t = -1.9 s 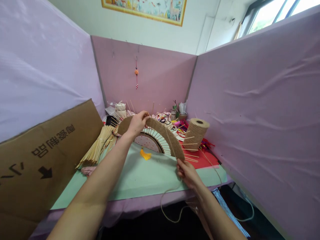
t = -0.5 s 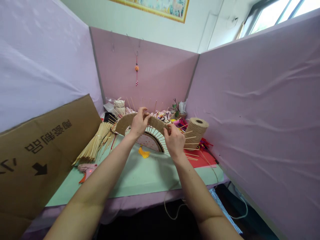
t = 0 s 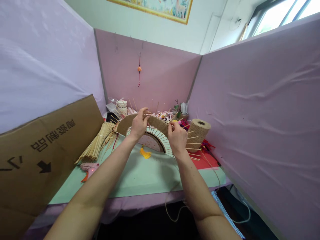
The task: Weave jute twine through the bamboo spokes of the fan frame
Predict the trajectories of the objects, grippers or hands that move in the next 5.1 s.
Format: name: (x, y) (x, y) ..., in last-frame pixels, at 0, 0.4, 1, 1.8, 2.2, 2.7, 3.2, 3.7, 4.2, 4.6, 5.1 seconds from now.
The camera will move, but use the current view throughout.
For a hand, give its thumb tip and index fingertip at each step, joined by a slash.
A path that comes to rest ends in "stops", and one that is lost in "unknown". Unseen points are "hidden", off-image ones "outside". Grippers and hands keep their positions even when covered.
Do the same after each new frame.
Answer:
pink hot glue gun: (90, 170) (90, 170) (90, 170) (90, 170) (90, 170) (87, 176) (84, 179) (125, 130) (131, 129) stops
jute twine strand: (177, 185) (177, 181) (178, 176) (172, 186) (172, 188) (173, 188) (175, 182) (177, 178) stops
left hand: (148, 116)/(149, 109) (140, 113)/(140, 106) (144, 114)/(148, 106) (143, 114)/(144, 102) (143, 113)/(142, 105) (93, 176)/(83, 174) (88, 179)/(86, 183) (134, 132)/(137, 136) (138, 129)/(141, 134) stops
right hand: (170, 124)/(169, 124) (171, 125)/(170, 126) (173, 124)/(172, 124) (157, 119)/(155, 116) (155, 123)/(150, 114) (153, 125)/(151, 114) stops

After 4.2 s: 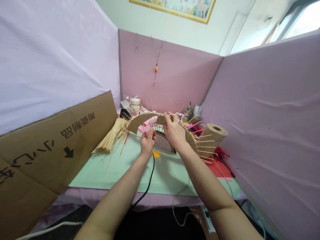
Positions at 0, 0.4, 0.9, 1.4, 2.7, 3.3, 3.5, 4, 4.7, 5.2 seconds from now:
pink hot glue gun: (147, 126) (148, 126) (148, 126) (148, 126) (105, 167) (102, 160) stops
jute twine strand: (188, 182) (188, 183) (188, 182) (188, 183) (186, 179) stops
left hand: (153, 127)/(154, 133) (153, 127)/(155, 134) (153, 127)/(154, 134) (153, 127)/(154, 134) (106, 174)/(99, 166) (153, 108)/(153, 99) (154, 110)/(155, 108) (157, 111)/(157, 111) (159, 112)/(158, 110) (162, 113)/(158, 111)
right hand: (165, 124)/(165, 113) (166, 125)/(165, 113) (166, 125)/(165, 113) (166, 125)/(165, 113) (165, 126)/(166, 114) (169, 121)/(166, 112) (170, 119)/(165, 109) (168, 116)/(167, 117) (170, 118)/(171, 120) (174, 118)/(172, 116)

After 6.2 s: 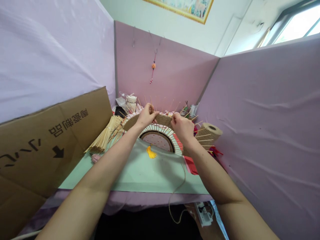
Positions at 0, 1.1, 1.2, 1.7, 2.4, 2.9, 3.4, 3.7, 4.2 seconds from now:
left hand: (159, 112)/(154, 109) (159, 113)/(155, 108) (159, 113)/(155, 109) (158, 113)/(152, 104) (176, 120)/(178, 107) (177, 120)/(178, 107) (180, 121)/(179, 114) (180, 122)/(178, 114) (182, 127)/(189, 123)
right hand: (175, 119)/(175, 119) (182, 123)/(182, 122) (182, 123)/(181, 124) (184, 124)/(183, 125) (190, 130)/(190, 128) (188, 131)/(188, 131) (188, 134)/(188, 134) (188, 137)/(188, 139) (187, 139)/(186, 140)

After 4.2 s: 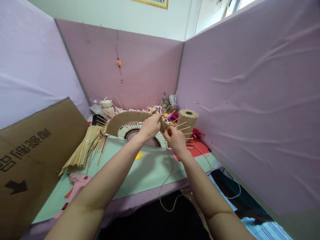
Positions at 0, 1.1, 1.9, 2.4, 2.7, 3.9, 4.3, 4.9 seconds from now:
woven fan frame with bamboo spokes: (139, 126) (142, 126) (142, 126) (143, 126) (143, 126) (144, 125) stops
jute twine strand: (172, 169) (190, 163) (197, 172) (174, 140) (174, 141) (176, 144) (176, 143) (179, 148)
left hand: (158, 121)/(164, 115) (162, 121)/(163, 121) (162, 121)/(163, 120) (163, 126)/(168, 120) (170, 130)/(172, 127) (169, 126)/(168, 126) (166, 131)/(175, 126) (176, 133)/(172, 129)
right hand: (166, 131)/(166, 133) (181, 136)/(181, 139) (184, 137)/(183, 141) (172, 144)/(170, 147) (174, 145)/(172, 148) (178, 149)/(177, 153) (174, 148)/(173, 151) (181, 150)/(178, 152)

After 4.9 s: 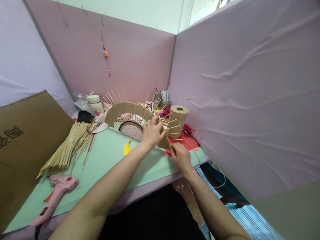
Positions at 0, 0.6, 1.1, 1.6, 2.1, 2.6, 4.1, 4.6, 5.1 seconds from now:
woven fan frame with bamboo spokes: (136, 121) (136, 121) (135, 121) (130, 121) (129, 116) (137, 112) (141, 119) stops
jute twine strand: (170, 144) (178, 140) (166, 147) (168, 142) (168, 135) (169, 129) (194, 160) (180, 137) (173, 143)
left hand: (166, 130)/(163, 125) (165, 129)/(162, 125) (163, 127)/(161, 124) (162, 122)/(159, 118) (157, 113)/(153, 106) (162, 117)/(171, 110) (172, 129)/(173, 128) (173, 128)/(172, 128) (172, 123)/(172, 127)
right hand: (171, 146)/(169, 148) (184, 142)/(183, 144) (164, 153)/(162, 153) (170, 146)/(170, 146) (168, 135)/(165, 136) (169, 128)/(166, 131) (188, 136)/(186, 139) (185, 143)/(182, 142) (173, 146)/(172, 151)

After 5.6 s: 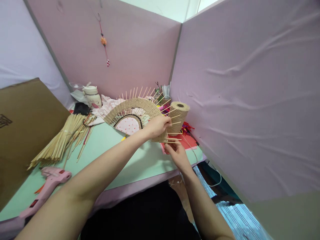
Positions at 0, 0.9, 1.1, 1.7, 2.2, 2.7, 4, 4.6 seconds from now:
woven fan frame with bamboo spokes: (134, 115) (136, 120) (136, 121) (136, 122) (135, 122) (134, 126) stops
jute twine strand: (166, 142) (167, 141) (166, 144) (164, 149) (165, 148) (162, 149) (171, 150) (170, 146)
left hand: (169, 124)/(169, 127) (162, 141)/(164, 139) (162, 142)/(164, 139) (163, 145)/(167, 141) (161, 145)/(166, 138) (158, 146)/(165, 138) (160, 150)/(163, 151) (159, 151)/(162, 151)
right hand: (166, 143)/(165, 142) (167, 143)/(162, 144) (165, 148)/(162, 152) (165, 152)/(162, 157) (166, 153)/(161, 155) (163, 151)/(159, 152) (176, 152)/(175, 154) (170, 144)/(172, 148)

